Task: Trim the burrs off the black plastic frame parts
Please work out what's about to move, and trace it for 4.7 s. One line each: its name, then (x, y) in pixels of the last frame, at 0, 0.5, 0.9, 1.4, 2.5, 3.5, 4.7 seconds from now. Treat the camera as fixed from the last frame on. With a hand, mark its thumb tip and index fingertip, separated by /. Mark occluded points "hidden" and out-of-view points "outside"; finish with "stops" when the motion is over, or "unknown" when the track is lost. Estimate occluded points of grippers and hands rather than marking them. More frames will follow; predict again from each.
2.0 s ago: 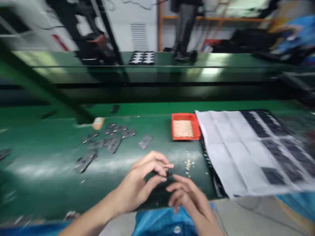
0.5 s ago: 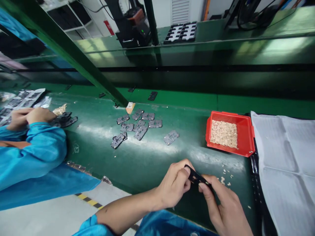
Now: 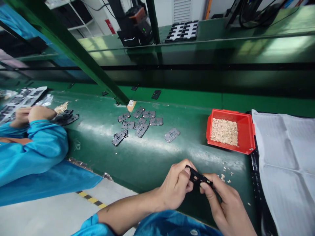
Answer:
black plastic frame part: (199, 178) (199, 175) (205, 171) (211, 173) (211, 169) (214, 176) (205, 183)
left hand: (191, 164)/(193, 180) (192, 163)/(192, 177) (204, 170)/(197, 178) (209, 167)/(201, 180) (204, 165)/(206, 174) (205, 169)/(204, 184) (197, 173)/(192, 188)
right hand: (203, 183)/(202, 191) (204, 180)/(201, 183) (212, 178)/(215, 169) (223, 182)/(220, 175) (220, 174)/(215, 162) (224, 177)/(218, 172) (213, 181)/(211, 181)

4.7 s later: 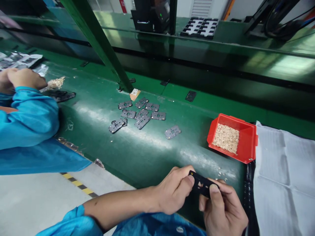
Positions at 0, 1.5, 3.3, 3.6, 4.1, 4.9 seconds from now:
black plastic frame part: (164, 83) (164, 83) (164, 83) (164, 83) (174, 97) (218, 159)
left hand: (197, 174)/(189, 188) (189, 169)/(182, 185) (206, 190)/(205, 191) (160, 118)/(161, 113) (200, 88)/(195, 82) (192, 167)/(201, 168)
right hand: (211, 185)/(207, 184) (205, 187)/(196, 193) unknown

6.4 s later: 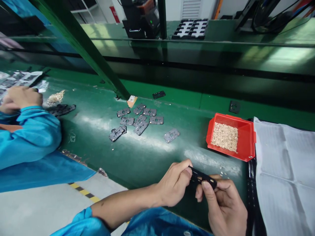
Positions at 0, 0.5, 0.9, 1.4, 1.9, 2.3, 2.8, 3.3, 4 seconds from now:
black plastic frame part: (202, 178) (202, 178) (201, 179) (201, 181) (203, 179) (207, 183) (206, 180) (203, 177) (206, 174)
left hand: (191, 166)/(187, 179) (191, 168)/(187, 179) (191, 167)/(185, 179) (189, 168)/(184, 179) (192, 174)/(189, 183) (199, 178)/(192, 190) (199, 175)/(193, 187) (192, 183)/(194, 180) (202, 174)/(198, 184)
right hand: (204, 182)/(209, 192) (204, 182)/(210, 194) (203, 184)/(209, 194) (202, 186)/(206, 195) (204, 185)/(209, 189) (216, 191)/(216, 185) (215, 184)/(211, 185) (212, 180)/(209, 174) (213, 173)/(212, 170)

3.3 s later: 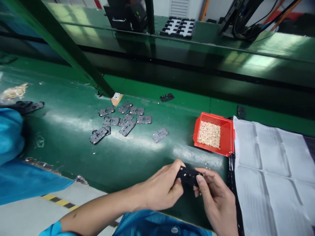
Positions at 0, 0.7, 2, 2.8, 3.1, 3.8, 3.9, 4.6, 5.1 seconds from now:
black plastic frame part: (190, 176) (192, 172) (188, 176) (192, 181) (191, 183) (190, 181) (189, 181) (182, 169) (177, 162)
left hand: (180, 182)/(182, 178) (189, 172)/(186, 182) (181, 168)/(176, 181) (185, 175)/(181, 188) (186, 172)/(179, 186) (182, 170)/(177, 184) (181, 169)/(178, 183) (194, 190)/(194, 194) (170, 162)/(163, 168)
right hand: (198, 177)/(196, 171) (200, 170)/(199, 167) (196, 175)/(199, 177) (200, 182)/(201, 182) (198, 186)/(199, 185) (197, 182)/(197, 174) (197, 181)/(195, 173) unknown

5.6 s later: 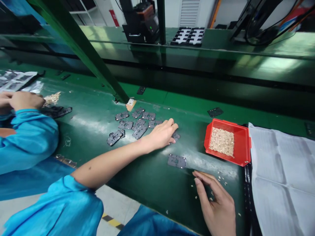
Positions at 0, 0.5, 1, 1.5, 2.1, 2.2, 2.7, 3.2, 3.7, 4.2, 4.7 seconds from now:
black plastic frame part: (173, 137) (186, 158) (206, 187) (206, 189) (207, 188) (209, 189) (216, 192) (223, 197) (227, 197) (228, 205) (229, 209)
left hand: (170, 140)/(174, 134) (192, 157)/(186, 154) (202, 178)/(205, 186) (202, 179)/(203, 189) (202, 180)/(203, 190) (203, 180)/(204, 190) (209, 179)/(211, 191) (218, 184)/(219, 197) (225, 193)/(219, 201) (229, 200)/(221, 213) (231, 201)/(219, 215)
right hand: (199, 180)/(194, 176) (195, 181)/(197, 168) (209, 192)/(204, 191) (207, 194)/(202, 189) (209, 193)/(205, 192) (209, 193)/(206, 192) (219, 197)/(215, 193) (227, 202)/(221, 197) (231, 203)/(235, 196) (241, 214)/(244, 212) (242, 218)/(245, 214)

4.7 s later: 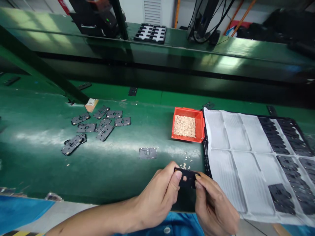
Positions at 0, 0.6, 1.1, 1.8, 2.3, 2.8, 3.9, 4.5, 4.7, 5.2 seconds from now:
black plastic frame part: (187, 178) (185, 177) (184, 176) (182, 168) (181, 168) (180, 169) (177, 174) (170, 174) (166, 173) (154, 172)
left hand: (183, 170)/(177, 186) (181, 168)/(177, 184) (179, 168)/(176, 183) (175, 163)/(177, 177) (173, 165)/(172, 177) (170, 162)/(169, 176) (168, 163)/(164, 180) (161, 165)/(157, 179) (157, 163)/(152, 180) (145, 174)/(144, 169)
right hand: (198, 182)/(196, 178) (197, 181)/(192, 180) (195, 182)/(192, 178) (192, 175)/(193, 171) (186, 171)/(187, 169) (188, 168)/(184, 165) (183, 174)/(182, 176) (177, 172)/(175, 169) (174, 169)/(171, 170) (161, 165)/(160, 167)

